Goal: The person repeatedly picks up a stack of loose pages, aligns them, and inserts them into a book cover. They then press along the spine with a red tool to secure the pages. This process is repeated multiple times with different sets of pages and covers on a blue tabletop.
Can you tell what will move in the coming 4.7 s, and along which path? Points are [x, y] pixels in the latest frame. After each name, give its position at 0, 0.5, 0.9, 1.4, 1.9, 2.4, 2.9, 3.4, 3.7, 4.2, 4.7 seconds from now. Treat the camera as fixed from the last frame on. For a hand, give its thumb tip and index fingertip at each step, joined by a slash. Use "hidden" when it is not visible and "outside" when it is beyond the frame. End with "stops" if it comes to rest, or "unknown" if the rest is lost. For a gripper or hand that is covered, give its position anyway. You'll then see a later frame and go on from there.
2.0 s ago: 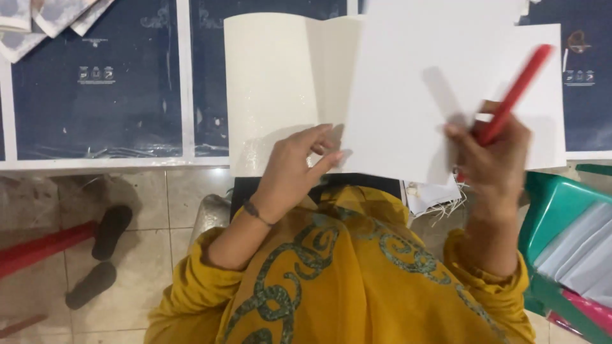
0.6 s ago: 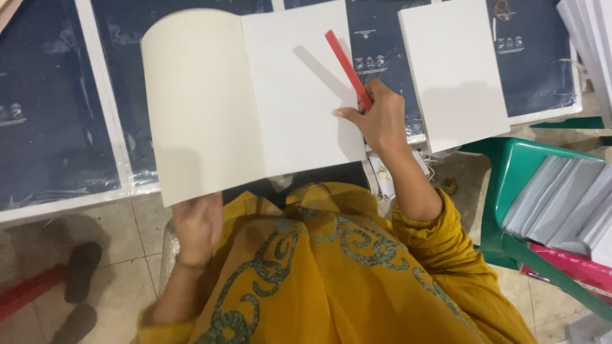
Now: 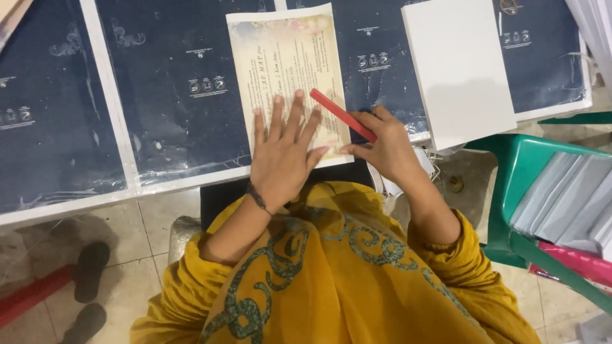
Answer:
red folding tool: [344, 117] [254, 81] [268, 123] [384, 38] [409, 1] [340, 66] [333, 67] [348, 83] [340, 108] [337, 111] [330, 110]
floral printed cover: [289, 88] [291, 93] [287, 91] [305, 69] outside outside stops
floral printed cover: outside outside outside outside outside outside outside [233, 82] [230, 88] [233, 91] [230, 94]
left hand: [328, 147]/[320, 109] [340, 188]/[349, 166] [294, 180]/[299, 156] [273, 164]/[255, 127] [41, 19]/outside [19, 22]/outside [18, 85]/outside [131, 98]/[151, 82] [273, 121]/[272, 121] [293, 141]/[284, 135] [289, 150]/[280, 141]
right hand: [343, 152]/[348, 117] [285, 65]/[269, 39] [295, 94]/[266, 113] [356, 82]/[382, 86] [387, 45]/[388, 39] [349, 74]/[352, 51] [344, 79]/[345, 51] [335, 76]/[308, 95] [307, 116]/[299, 108] [295, 134]/[295, 125] [291, 141]/[292, 132]

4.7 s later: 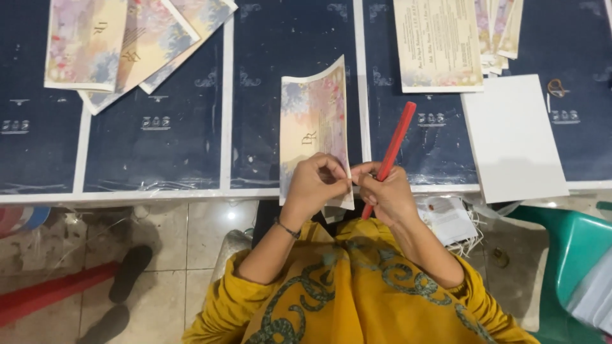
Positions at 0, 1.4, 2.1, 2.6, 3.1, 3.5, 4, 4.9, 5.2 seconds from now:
red folding tool: [390, 159] [571, 136] [476, 141] [421, 133] [417, 135] [394, 128] [384, 128] [359, 162] [390, 123]
floral printed cover: [315, 136] [306, 143] [307, 138] [307, 135] [308, 134] [305, 138] [303, 141] [326, 132] [326, 133]
white insert sheet: hidden [506, 141] [399, 130] [355, 131] [354, 131] [347, 136] [344, 135] hidden hidden
left hand: [351, 185]/[344, 178] [219, 173]/[216, 168] [333, 184]/[331, 164] [311, 188]/[312, 173] [312, 186]/[311, 171] [309, 187]/[313, 173] [262, 219]/[259, 196] [353, 177]/[338, 144] [362, 213]/[360, 173]
right hand: [352, 179]/[355, 172] [526, 149]/[566, 158] [431, 155]/[451, 148] [391, 153]/[401, 140] [390, 153]/[399, 141] [381, 161]/[396, 153] [376, 161]/[392, 154] [361, 192]/[364, 160] [395, 148]/[394, 130]

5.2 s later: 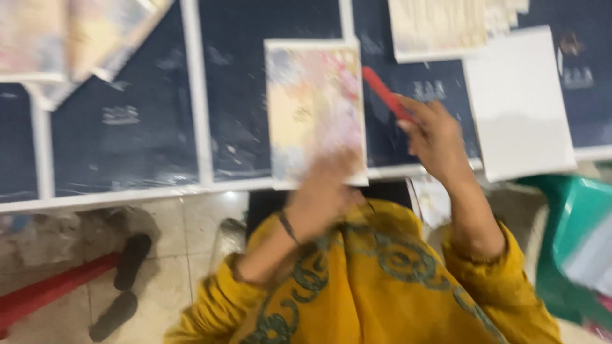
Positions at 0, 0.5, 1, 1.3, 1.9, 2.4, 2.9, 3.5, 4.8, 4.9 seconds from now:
red folding tool: [387, 96] [283, 45] [360, 65] [434, 47] [349, 93] [376, 83] [416, 59] [428, 15] [404, 156] [405, 160]
floral printed cover: [316, 113] [311, 116] [316, 112] [362, 64] outside outside outside outside stops
floral printed cover: [139, 38] [139, 38] [139, 38] [139, 38] [139, 38] outside outside outside [338, 161] [339, 163]
left hand: [359, 197]/[355, 154] [366, 208]/[378, 184] [310, 181]/[307, 157] [329, 181]/[316, 148] [291, 162]/[292, 145] [173, 14]/[164, 9] outside/[168, 3] [155, 50]/[161, 41] [370, 194]/[354, 190] [366, 194]/[353, 191]
right hand: [394, 125]/[392, 104] [291, 65]/[303, 65] [372, 88]/[374, 82] [412, 86]/[415, 85] [361, 101]/[363, 81] [390, 87]/[386, 65] [421, 59]/[425, 20] [400, 51]/[411, 38] [364, 165]/[367, 169] [362, 170]/[365, 170]

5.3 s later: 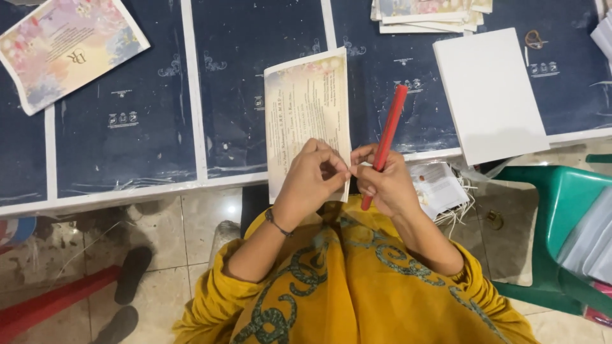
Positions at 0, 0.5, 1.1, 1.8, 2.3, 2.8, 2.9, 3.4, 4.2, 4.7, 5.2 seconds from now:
red folding tool: [384, 146] [401, 117] [476, 90] [558, 90] [486, 111] [425, 109] [422, 109] [422, 108] [395, 104] [406, 95] [378, 127]
floral printed cover: [308, 129] [321, 113] [311, 125] [310, 125] [295, 116] [304, 117] [302, 117] [304, 117] [305, 118] [335, 108] [332, 106]
white insert sheet: hidden hidden [488, 98] [488, 99] [406, 102] [358, 109] [355, 109] [357, 110] [349, 115] hidden hidden
left hand: [347, 175]/[342, 174] [246, 140]/[243, 139] [224, 180]/[225, 168] [326, 189]/[323, 162] [318, 159]/[316, 142] [318, 170]/[316, 153] [318, 170]/[316, 153] [316, 171]/[315, 153] [284, 210]/[279, 186] [354, 152]/[349, 124] [361, 172]/[356, 126]
right hand: [350, 169]/[352, 157] [392, 148]/[393, 140] [459, 117]/[478, 114] [513, 110]/[563, 111] [438, 126]/[447, 128] [394, 127]/[411, 142] [392, 127]/[413, 146] [391, 130]/[411, 129] [384, 137]/[398, 132] [384, 132]/[392, 121] [382, 149]/[384, 129]

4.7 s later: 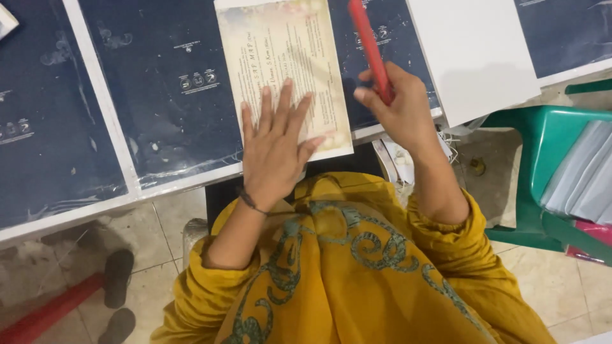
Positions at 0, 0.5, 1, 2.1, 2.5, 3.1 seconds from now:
red folding tool: [371, 53] [343, 97] [240, 139] outside outside [376, 67]
floral printed cover: [285, 81] [282, 79] [287, 84] [322, 13] outside outside
left hand: [317, 134]/[306, 99] [329, 155]/[315, 100] [340, 199]/[349, 162] [224, 136]/[205, 107] [71, 65]/[52, 22] [71, 70]/[68, 23]
right hand: [350, 103]/[358, 88] [350, 124]/[350, 98] [248, 118]/[268, 123] [397, 64]/[410, 43] outside [355, 96]/[345, 83]

